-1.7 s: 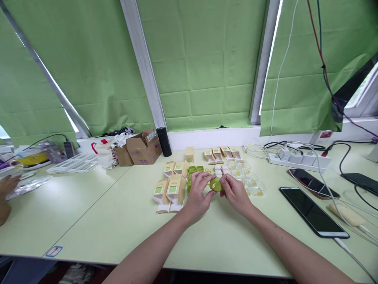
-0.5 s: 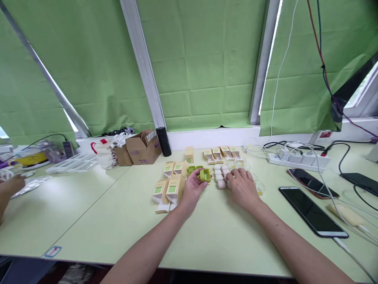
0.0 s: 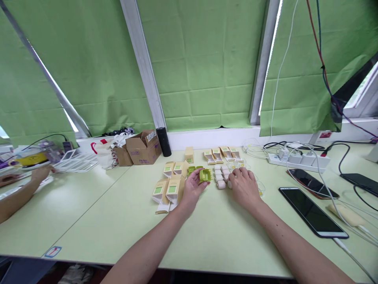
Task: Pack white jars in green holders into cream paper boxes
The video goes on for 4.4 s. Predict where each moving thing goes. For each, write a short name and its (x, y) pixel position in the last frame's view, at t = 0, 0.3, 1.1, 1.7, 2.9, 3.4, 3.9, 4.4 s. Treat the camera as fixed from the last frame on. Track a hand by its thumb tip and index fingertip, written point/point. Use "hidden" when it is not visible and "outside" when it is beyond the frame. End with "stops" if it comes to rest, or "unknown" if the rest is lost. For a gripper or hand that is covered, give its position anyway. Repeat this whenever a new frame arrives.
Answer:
green square holder cap: (205, 175) (204, 175) (206, 177) (207, 178) (210, 181) (211, 183) stops
small white jar: (227, 177) (224, 175) (221, 177) (223, 180) (217, 181) stops
left hand: (209, 182)/(204, 169) (210, 182)/(203, 169) (211, 185)/(206, 171) (212, 185)/(207, 171) (214, 188)/(210, 174) (214, 190)/(212, 176) (216, 191)/(211, 178) (216, 191)/(212, 179)
right hand: (238, 185)/(232, 182) (227, 177)/(227, 172) (224, 178)/(223, 173) (218, 183)/(219, 176) (217, 181)/(219, 178) (217, 181)/(218, 179) stops

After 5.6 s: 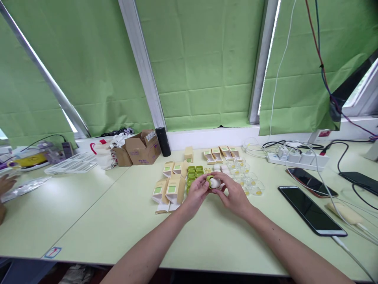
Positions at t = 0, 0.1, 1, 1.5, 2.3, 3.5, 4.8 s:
small white jar: (215, 183) (215, 183) (213, 184) (212, 183) (211, 183) (212, 182) (216, 175)
right hand: (215, 189)/(210, 179) (215, 188)/(211, 178) (216, 187)/(211, 179) (217, 187)/(211, 177) (217, 188)/(209, 177) (216, 187)/(210, 175) (219, 176)/(217, 172)

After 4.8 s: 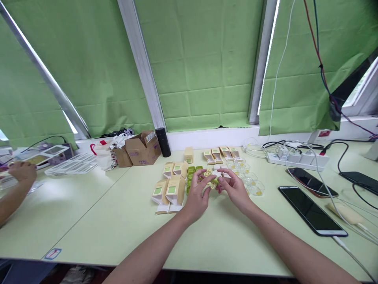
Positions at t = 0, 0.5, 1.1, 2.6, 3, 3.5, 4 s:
green square holder cap: (214, 181) (213, 182) (212, 180) (206, 174) (204, 172) (200, 170) (200, 171)
small white jar: (216, 176) hidden hidden (210, 178) (208, 176) (205, 174) (205, 175)
clear plastic jar shell: hidden hidden hidden (239, 186) (214, 195) (215, 191) (221, 174)
left hand: (209, 187)/(215, 177) (212, 187)/(213, 174) (216, 184)/(213, 175) (205, 175)/(208, 184) (203, 174)/(206, 182) (200, 173)/(203, 180) (200, 173)/(204, 180)
right hand: (219, 177)/(217, 172) (220, 178)/(214, 181) (221, 176)/(218, 187) (246, 191)/(244, 193) (218, 202)/(216, 200) (219, 199)/(214, 187) (227, 175)/(219, 166)

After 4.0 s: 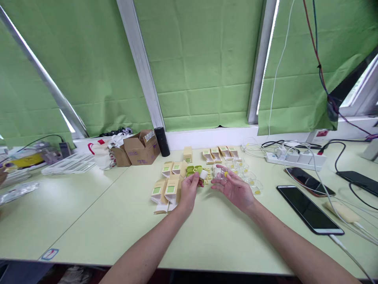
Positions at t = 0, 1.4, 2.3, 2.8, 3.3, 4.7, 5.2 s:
green square holder cap: (199, 170) (200, 171) (205, 175) (205, 175) (207, 176) (210, 179) (212, 177)
small white jar: (204, 174) (205, 176) (209, 180) (208, 180) (210, 182) hidden hidden
clear plastic jar shell: (220, 174) (215, 181) stops
left hand: (198, 172)/(203, 179) (202, 173)/(203, 180) (207, 176)/(207, 177) (205, 176)/(206, 182) (208, 177)/(208, 179) (211, 181)/(207, 174) (214, 185)/(209, 174)
right hand: (226, 174)/(217, 165) (216, 180)/(217, 175) (215, 184)/(217, 178) (215, 186)/(217, 179) (214, 187)/(216, 179) (212, 187)/(213, 175) (215, 182)/(215, 172)

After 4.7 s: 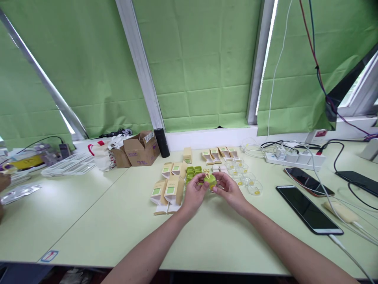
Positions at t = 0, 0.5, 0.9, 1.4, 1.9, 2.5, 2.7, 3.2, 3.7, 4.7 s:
green square holder cap: (210, 180) (211, 178) (213, 177) (217, 173) (216, 175) (214, 177) (212, 178) (209, 181) (212, 192) (214, 193)
clear plastic jar shell: (211, 185) (212, 183) (213, 181) (219, 179) (216, 179) (217, 181) (216, 181) (212, 185) (213, 197) (214, 200)
left hand: (210, 181)/(207, 175) (214, 186)/(208, 174) (213, 185)/(207, 172) (214, 187)/(209, 174) (213, 186)/(208, 173) (205, 184)/(204, 174) (207, 185)/(204, 172) (213, 187)/(210, 174) (215, 201)/(216, 188) (206, 175)/(208, 169)
right hand: (212, 188)/(213, 176) (214, 183)/(215, 173) (217, 181)/(215, 172) (223, 176)/(219, 173) (222, 176)/(218, 170) (218, 183)/(220, 169) (217, 184)/(220, 169) (215, 188)/(218, 170) (225, 176)/(225, 169) (223, 176)/(222, 171)

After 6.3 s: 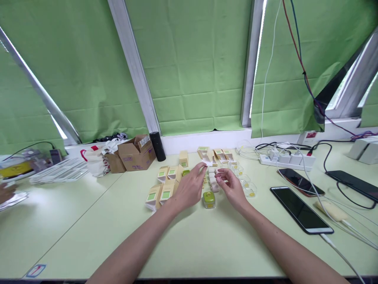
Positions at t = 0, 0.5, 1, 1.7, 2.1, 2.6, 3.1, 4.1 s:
cream paper box with green label: (205, 156) (219, 168) (216, 172) (205, 181) (204, 182) (196, 175) (196, 171) (206, 178)
left hand: (200, 182)/(210, 168) (200, 202)/(212, 198) (208, 182)/(206, 164) (200, 187)/(201, 180) (206, 192)/(201, 181) (198, 183)/(191, 168) (194, 175)/(187, 163) (199, 178)/(197, 171)
right hand: (217, 177)/(218, 172) (218, 177)/(216, 172) (215, 183)/(215, 176) (219, 181)/(217, 171) (219, 182)/(215, 173) (218, 182)/(215, 174) (218, 182)/(214, 173) (217, 183)/(210, 175)

